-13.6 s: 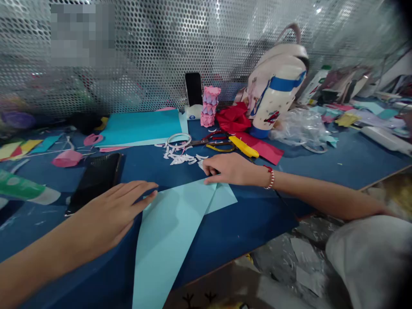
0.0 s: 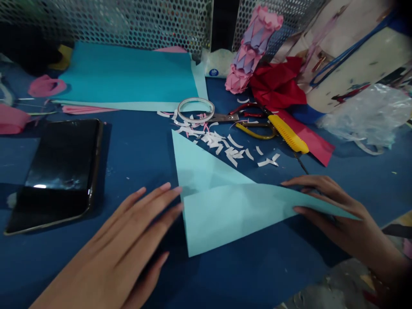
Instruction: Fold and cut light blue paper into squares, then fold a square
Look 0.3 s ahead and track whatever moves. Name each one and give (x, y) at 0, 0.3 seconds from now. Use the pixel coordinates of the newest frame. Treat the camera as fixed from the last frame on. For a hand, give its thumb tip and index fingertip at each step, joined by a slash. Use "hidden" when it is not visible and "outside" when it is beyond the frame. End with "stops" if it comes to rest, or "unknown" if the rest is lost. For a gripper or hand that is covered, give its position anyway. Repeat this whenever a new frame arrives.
left hand: (172, 253)/(192, 215) (195, 295)/(207, 251)
right hand: (296, 202)/(291, 204) (300, 191)/(303, 163)

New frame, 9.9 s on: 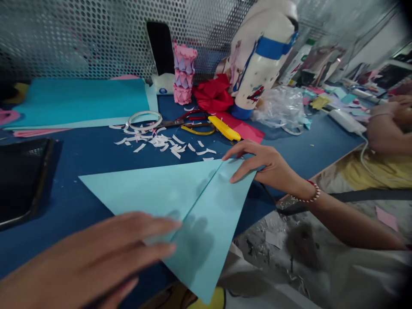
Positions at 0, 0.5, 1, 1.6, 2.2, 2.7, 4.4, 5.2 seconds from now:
light blue folded paper sheet: (187, 206) (189, 198) (166, 193) (153, 192) (164, 161) (179, 196) (163, 191) (159, 194)
right hand: (233, 173)/(231, 182) (247, 139)/(232, 154) (207, 137)/(189, 127) (166, 148)/(117, 106) (151, 124)/(108, 104) (156, 180)/(138, 183) (122, 252)/(120, 215) (121, 247)/(120, 212)

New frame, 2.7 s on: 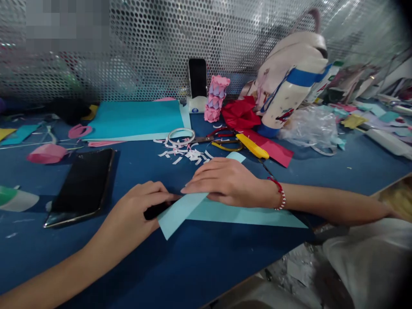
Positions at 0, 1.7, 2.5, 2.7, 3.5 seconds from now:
light blue folded paper sheet: (216, 209) (203, 202) (199, 204) stops
left hand: (171, 206)/(179, 205) (169, 281)/(186, 246) (175, 282)/(185, 246) (177, 278)/(187, 244) (172, 282)/(185, 249)
right hand: (199, 192)/(182, 192) (174, 256)/(164, 220) (171, 250)/(163, 217) stops

